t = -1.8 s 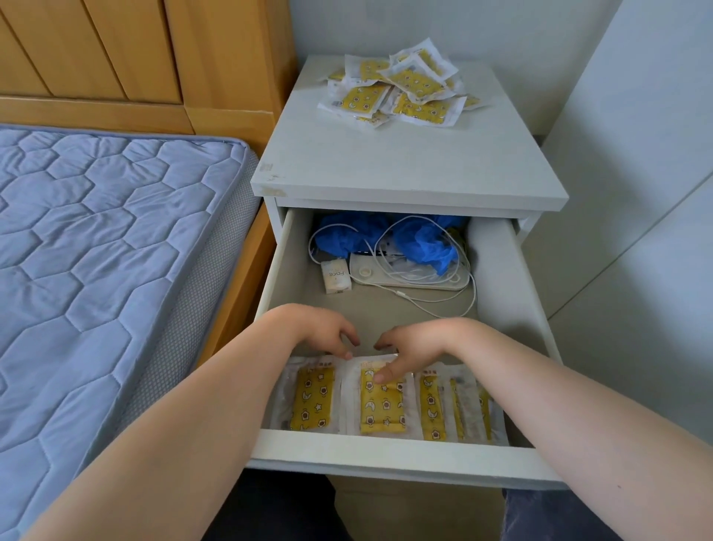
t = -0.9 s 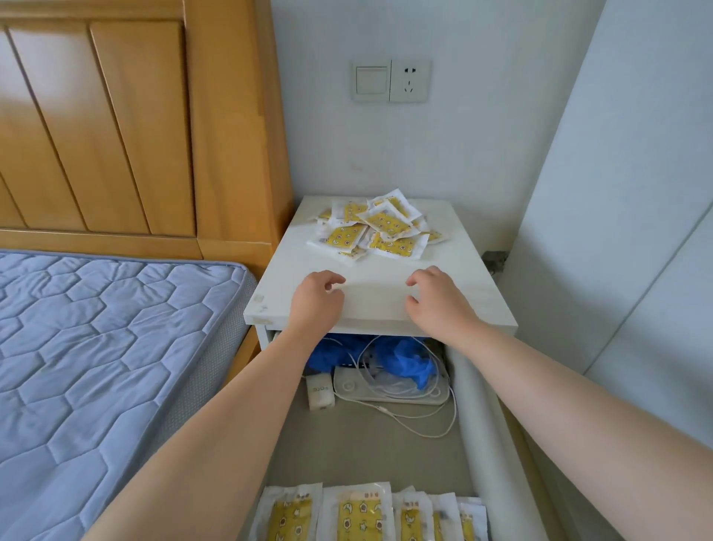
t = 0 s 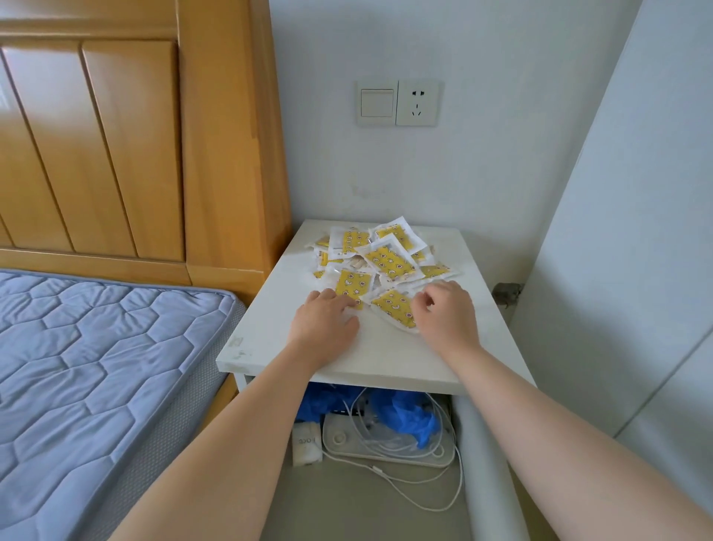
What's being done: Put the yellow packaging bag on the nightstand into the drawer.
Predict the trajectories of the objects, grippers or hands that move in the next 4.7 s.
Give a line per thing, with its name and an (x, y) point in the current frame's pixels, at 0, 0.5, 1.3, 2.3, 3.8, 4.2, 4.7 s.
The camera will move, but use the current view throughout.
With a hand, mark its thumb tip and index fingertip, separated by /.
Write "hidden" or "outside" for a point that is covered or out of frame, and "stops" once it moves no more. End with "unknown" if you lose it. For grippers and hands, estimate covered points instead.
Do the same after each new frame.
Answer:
yellow packet bunch: (396, 308) (391, 306) (404, 330) (416, 324) (435, 294) stops
yellow packet bunch: (352, 286) (353, 297) (354, 307) (356, 307) (365, 312) (350, 330) (343, 317)
left hand: (351, 309)/(354, 294) (360, 319)/(347, 291) (363, 317)/(350, 286) (367, 320)/(350, 292) (369, 306)/(353, 278) (368, 328)/(333, 291) (355, 296)/(358, 283)
right hand: (422, 294)/(427, 313) (390, 306)/(392, 284) (410, 296)/(402, 315) (404, 329)/(425, 315) (427, 296)/(444, 290) stops

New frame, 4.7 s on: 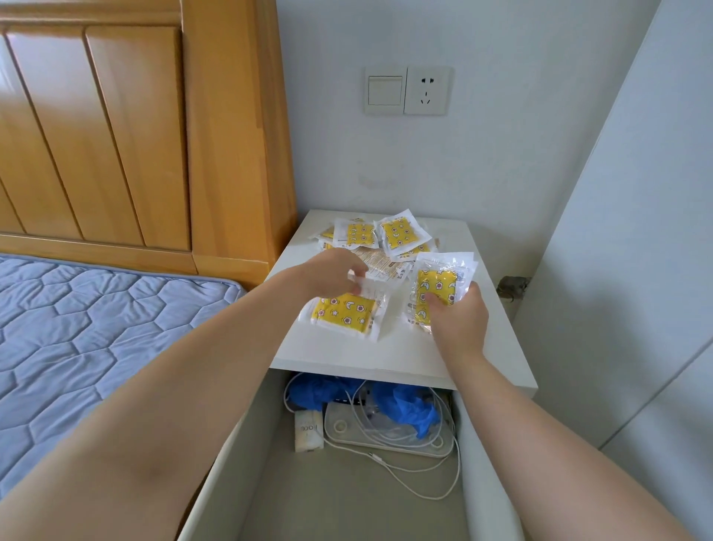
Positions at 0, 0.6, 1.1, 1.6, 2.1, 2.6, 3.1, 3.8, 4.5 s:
yellow packet bunch: (438, 288) (438, 290) (438, 289) (457, 315) (385, 494) outside outside hidden hidden
yellow packet bunch: (346, 310) (346, 315) (361, 328) (372, 360) (299, 451) (298, 440) (314, 467) outside outside
left hand: (358, 290)/(362, 276) (353, 301)/(354, 287) (337, 304)/(347, 291) (345, 325)/(345, 332) (282, 416)/(287, 422) (280, 405)/(286, 404) (303, 431)/(306, 432) outside outside/(316, 530)
right hand: (427, 289)/(446, 284) (429, 292)/(447, 284) (429, 292)/(447, 285) (444, 318)/(453, 310) (381, 488)/(381, 479) outside (340, 466)/(359, 478) outside outside

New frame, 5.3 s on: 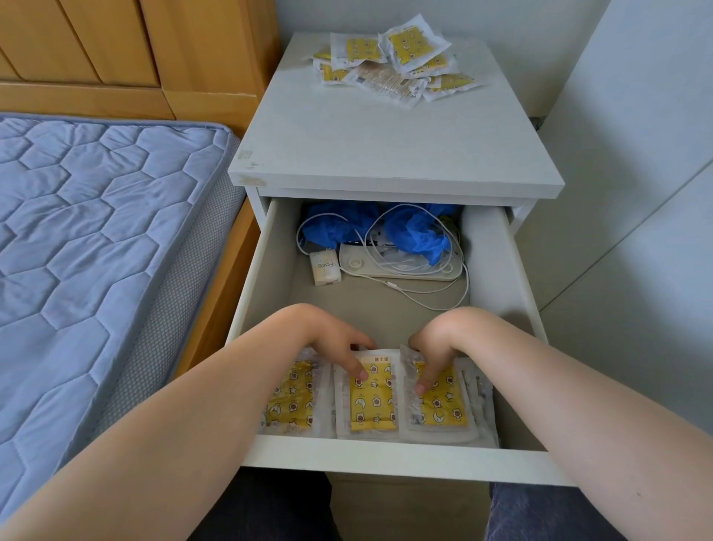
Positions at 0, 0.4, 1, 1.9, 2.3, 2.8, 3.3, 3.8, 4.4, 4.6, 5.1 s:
packet with beige printed back: (385, 84) (385, 84) (385, 84) (385, 84) (387, 74) (393, 114) (384, 83) (384, 80) (393, 61) stops
yellow packet with white border: (412, 45) (412, 45) (412, 45) (412, 45) (412, 45) (412, 45) (411, 69) (411, 90) (398, 87) (395, 91) (364, 101)
yellow packet with white border: hidden hidden hidden hidden hidden hidden (416, 118) (413, 115) (413, 115) (411, 113) (405, 107)
left hand: (367, 378)/(374, 352) (375, 356)/(379, 329) (381, 273)/(391, 266) (369, 132)/(350, 109) (371, 122)/(347, 89) (377, 123)/(371, 93) (372, 117)/(360, 97) (352, 114)/(359, 90) (366, 102)/(354, 76) (377, 110)/(368, 72) (382, 117)/(363, 99)
right hand: (413, 393)/(420, 364) (397, 367)/(403, 337) (405, 285)/(406, 276) (436, 118)/(443, 91) (400, 112)/(402, 80) (423, 82)/(429, 66) (425, 77)/(423, 103) (417, 87)/(449, 94) (439, 89)/(432, 87) (418, 95)/(405, 82) (420, 94)/(423, 116)

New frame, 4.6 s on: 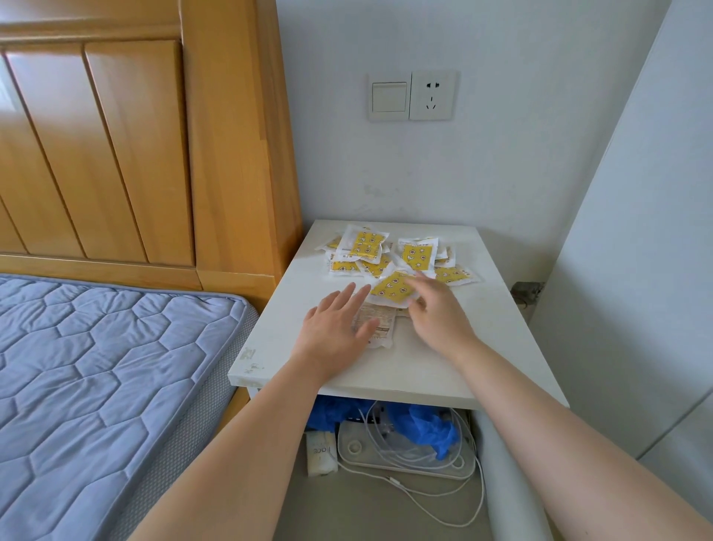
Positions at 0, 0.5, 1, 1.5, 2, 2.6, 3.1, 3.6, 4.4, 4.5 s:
yellow packet with white border: (393, 288) (365, 300) (361, 293) (361, 293) (361, 293) (361, 293) (370, 299) (372, 308) (382, 329) (382, 342)
yellow packet with white border: (451, 274) (451, 274) (426, 292) (443, 314) (451, 265) (441, 354) (448, 308) stops
yellow packet with white border: (409, 307) (402, 304) (418, 341) (425, 360) (425, 360) (447, 364) (451, 313) stops
left hand: (374, 314)/(368, 279) (380, 319)/(364, 296) (377, 325)/(362, 290) (375, 322)/(364, 291) (377, 325)/(365, 293) (373, 322)/(364, 292) (369, 306)/(369, 301) (367, 316)/(339, 323) (367, 340)/(357, 346) (368, 356)/(339, 353)
right hand: (414, 296)/(403, 281) (415, 297)/(419, 315) (424, 300)/(431, 299) (432, 315)/(431, 285) (447, 270)/(461, 262) (435, 359)/(418, 322) (446, 302)/(465, 311) (445, 304)/(460, 308) stops

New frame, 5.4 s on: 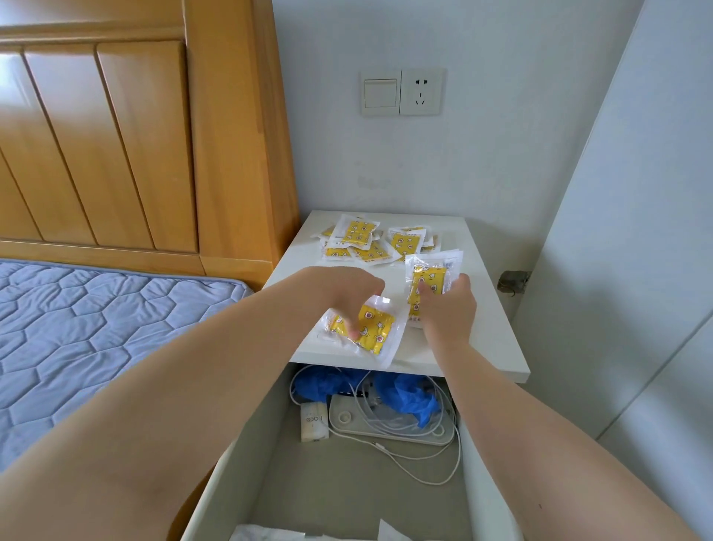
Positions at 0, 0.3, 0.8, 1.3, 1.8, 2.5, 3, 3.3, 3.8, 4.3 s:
packet with beige printed back: (354, 340) (358, 330) (348, 452) hidden hidden hidden hidden hidden hidden hidden
yellow packet with white border: (365, 328) (370, 303) (350, 414) (304, 458) (308, 482) (296, 492) stops
yellow packet with white border: (429, 284) (430, 282) (411, 379) (364, 462) (360, 471) (349, 492) stops
yellow packet with white border: (431, 288) (434, 285) (414, 381) (365, 467) (360, 475) (351, 495) (344, 499) hidden hidden hidden
left hand: (359, 338)/(377, 294) (375, 311)/(354, 286) (340, 412)/(338, 397) (285, 468)/(284, 451) (309, 477)/(314, 435) (330, 495)/(336, 428) (323, 476)/(331, 444) (336, 407)/(343, 397) (356, 320)/(361, 310) (363, 304)/(354, 282)
right hand: (426, 281)/(440, 282) (427, 280)/(442, 282) (404, 385)/(418, 369) (366, 456)/(365, 460) (356, 467)/(376, 462) (353, 489)/(381, 454) (347, 482)/(358, 446) (368, 409)/(372, 408) (414, 325)/(423, 324) (392, 281)/(406, 257)

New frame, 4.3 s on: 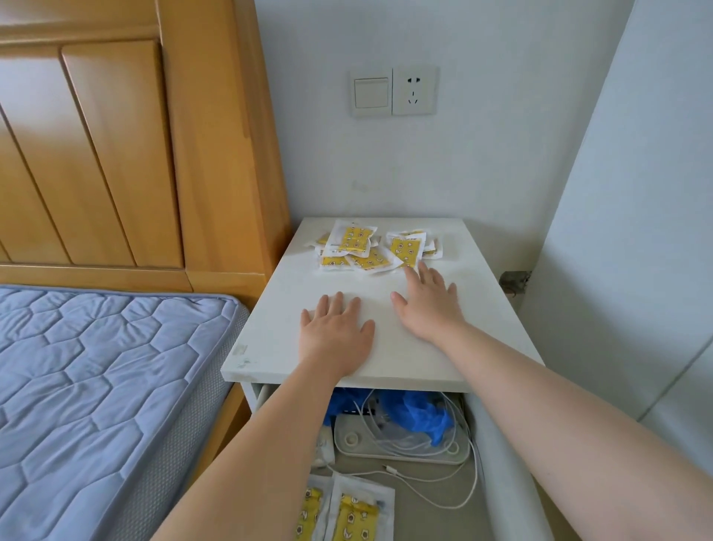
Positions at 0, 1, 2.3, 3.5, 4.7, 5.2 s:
yellow packet bunch: (372, 260) (378, 333) (377, 331) (376, 326) (399, 327) (351, 450)
yellow packet bunch: (427, 244) (427, 244) (434, 282) (471, 292) (462, 303) (427, 429)
left hand: (367, 316)/(355, 293) (375, 310)/(361, 283) (379, 315)/(365, 290) (386, 321)/(340, 291) (406, 322)/(380, 306) (359, 443)/(360, 431)
right hand: (396, 290)/(408, 263) (420, 284)/(408, 261) (441, 267)/(477, 271) (474, 287)/(483, 293) (462, 307)/(470, 306) (426, 433)/(433, 415)

